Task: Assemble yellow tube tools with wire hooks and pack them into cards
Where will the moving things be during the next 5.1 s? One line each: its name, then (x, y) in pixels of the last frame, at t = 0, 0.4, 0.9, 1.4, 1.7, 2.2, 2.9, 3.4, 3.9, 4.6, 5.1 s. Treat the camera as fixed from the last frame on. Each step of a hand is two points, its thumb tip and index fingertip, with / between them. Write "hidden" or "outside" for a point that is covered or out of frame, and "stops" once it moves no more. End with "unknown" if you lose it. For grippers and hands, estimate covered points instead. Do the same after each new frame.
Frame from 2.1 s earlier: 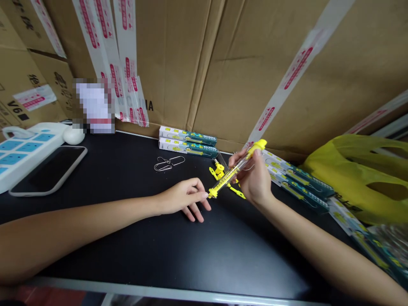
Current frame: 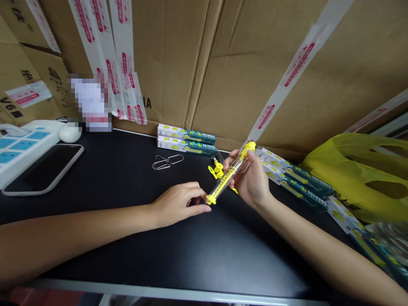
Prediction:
clear and yellow tube spring scale: (230, 173) (230, 175) (234, 171) (233, 172) (215, 176) (205, 172) (190, 160) (205, 175) (209, 191) (206, 208) (202, 218)
long white and teal product box: hidden hidden hidden hidden hidden hidden (249, 161) (238, 201) (246, 219) (283, 223) (279, 226)
left hand: (211, 210)/(208, 206) (205, 211)/(197, 214) (203, 207)/(196, 212) (204, 210)/(196, 213) (201, 180)/(198, 176) (202, 183)/(205, 172) (203, 172)/(197, 163) (214, 193)/(206, 188) (226, 223)/(211, 202) (216, 220)/(223, 200) (210, 229)/(217, 203)
right hand: (249, 148)/(233, 156) (244, 148)/(234, 158) (248, 145)/(240, 155) (246, 146)/(236, 156) (230, 160)/(214, 164) (220, 184)/(212, 170) (246, 166)/(246, 159) (238, 209)/(232, 189) (230, 230)/(222, 195) (236, 218)/(229, 199) (226, 226)/(217, 208)

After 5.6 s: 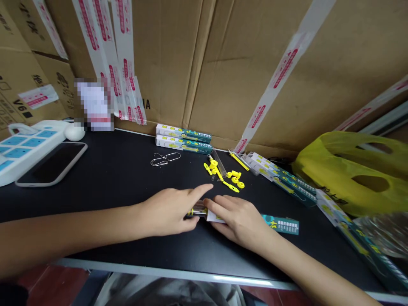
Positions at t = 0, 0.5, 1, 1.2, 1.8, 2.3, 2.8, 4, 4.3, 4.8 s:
clear and yellow tube spring scale: (195, 212) (205, 180) (202, 212) (202, 210) (205, 207) (199, 204) (205, 199) hidden hidden hidden
long white and teal product box: (252, 219) (263, 207) (254, 225) (253, 222) (253, 220) (250, 219) (253, 215) (254, 219) (251, 219) (243, 216)
left hand: (197, 217)/(212, 187) (190, 176)/(184, 177) (212, 229)/(202, 220) (208, 224)/(199, 207) (205, 212)/(200, 215) (204, 209)/(202, 210) (204, 198)/(200, 197) (204, 207)/(202, 211) (204, 206)/(203, 209) (201, 199)/(200, 204)
right hand: (212, 218)/(204, 205) (224, 200)/(221, 186) (210, 226)/(208, 210) (211, 223)/(210, 212) (211, 218)/(209, 207) (207, 218)/(206, 206) (211, 212)/(210, 195) (213, 215)/(217, 202) (212, 221)/(208, 207) (206, 220)/(205, 199)

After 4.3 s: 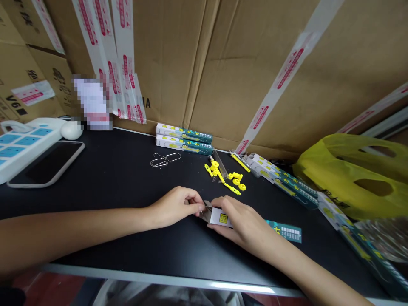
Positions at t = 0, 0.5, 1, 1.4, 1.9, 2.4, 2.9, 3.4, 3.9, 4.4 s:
long white and teal product box: (255, 224) (247, 221) (236, 206) (238, 203) (238, 205) (237, 205) (237, 205) (238, 209) (221, 193) (219, 180)
left hand: (205, 209)/(205, 212) (202, 202)/(201, 207) (195, 185)/(195, 193) (191, 188)/(198, 173) (193, 190)/(197, 191) (196, 190)/(193, 187) (198, 184)/(189, 187) (201, 196)/(189, 197) (195, 177)/(190, 182) (190, 168)/(189, 174)
right hand: (214, 225)/(210, 211) (208, 224)/(207, 202) (217, 206)/(214, 191) (220, 203)/(216, 188) (220, 204)/(215, 190) (219, 206)/(214, 191) (220, 204)/(215, 189) (217, 211)/(211, 193) (253, 209)/(252, 184) (250, 191)/(250, 181)

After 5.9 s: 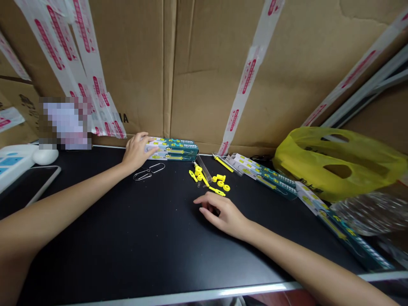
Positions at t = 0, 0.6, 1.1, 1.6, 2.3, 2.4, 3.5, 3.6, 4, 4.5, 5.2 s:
yellow plunger rod with spring: (223, 163) (223, 163) (223, 163) (223, 163) (223, 163) (223, 163) (186, 165) (190, 201) (177, 202) stops
small yellow round end cap: (226, 188) (226, 188) (226, 188) (226, 188) (226, 188) (226, 188) (226, 188) (226, 188) (226, 188) (226, 188) (218, 183)
left hand: (158, 148)/(154, 140) (166, 194)/(174, 191) (161, 181)/(165, 176) (161, 182)/(165, 177) (162, 183)/(166, 179) (162, 182)/(166, 179) (171, 214)/(180, 217) (175, 212)/(182, 209) (173, 206)/(170, 206) (169, 204)/(168, 206) (171, 204)/(171, 205)
right hand: (203, 210)/(195, 204) (202, 209)/(195, 209) (199, 209)/(194, 212) (199, 208)/(195, 212) (219, 188)/(211, 189) (227, 174)/(222, 176) (201, 173)/(202, 174) (185, 200)/(186, 203) (194, 181)/(193, 186) (221, 187)/(230, 187) (219, 189)/(216, 190)

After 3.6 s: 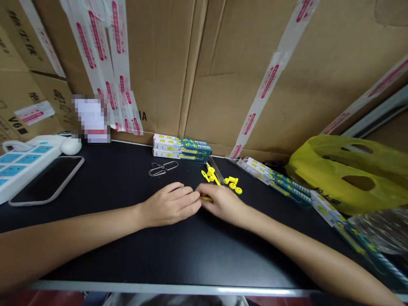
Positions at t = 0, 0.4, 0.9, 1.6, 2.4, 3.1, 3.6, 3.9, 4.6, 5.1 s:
yellow plunger rod with spring: (205, 199) (192, 199) (190, 198) (192, 197) (188, 192) (190, 193) (190, 196) (190, 194) (189, 200) (184, 188)
small yellow round end cap: (238, 190) (238, 190) (238, 190) (232, 184) (200, 188) (200, 193) (201, 196) (202, 194) (196, 202) (189, 188)
left hand: (191, 208)/(198, 205) (188, 202)/(184, 202) (184, 200)/(183, 202) (186, 200)/(186, 201) (184, 196)/(186, 194) (186, 196)/(187, 195) (187, 198)/(187, 198) (187, 198)/(188, 198) (191, 204)/(193, 200) (190, 195)/(191, 186)
right hand: (200, 198)/(201, 200) (210, 180)/(208, 185) (233, 188)/(243, 189) (234, 190)/(230, 190) (202, 193)/(203, 186) (200, 197)/(201, 191) (201, 200)/(202, 196) (202, 197)/(204, 195) (196, 200)/(197, 198) (215, 180)/(210, 182)

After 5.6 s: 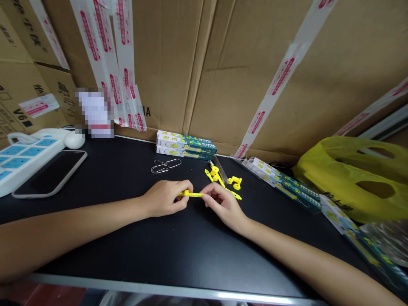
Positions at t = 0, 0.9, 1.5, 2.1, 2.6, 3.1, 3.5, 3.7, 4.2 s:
metal wire hook: (161, 164) (161, 164) (161, 164) (161, 164) (161, 164) hidden hidden hidden (202, 196)
right hand: (202, 197)/(202, 199) (223, 177)/(223, 181) (226, 188)/(222, 186) (219, 184)/(218, 182) (177, 167)/(175, 166) (165, 167)/(166, 162) (164, 158)/(162, 157) (173, 158)/(170, 157) (203, 193)/(202, 191)

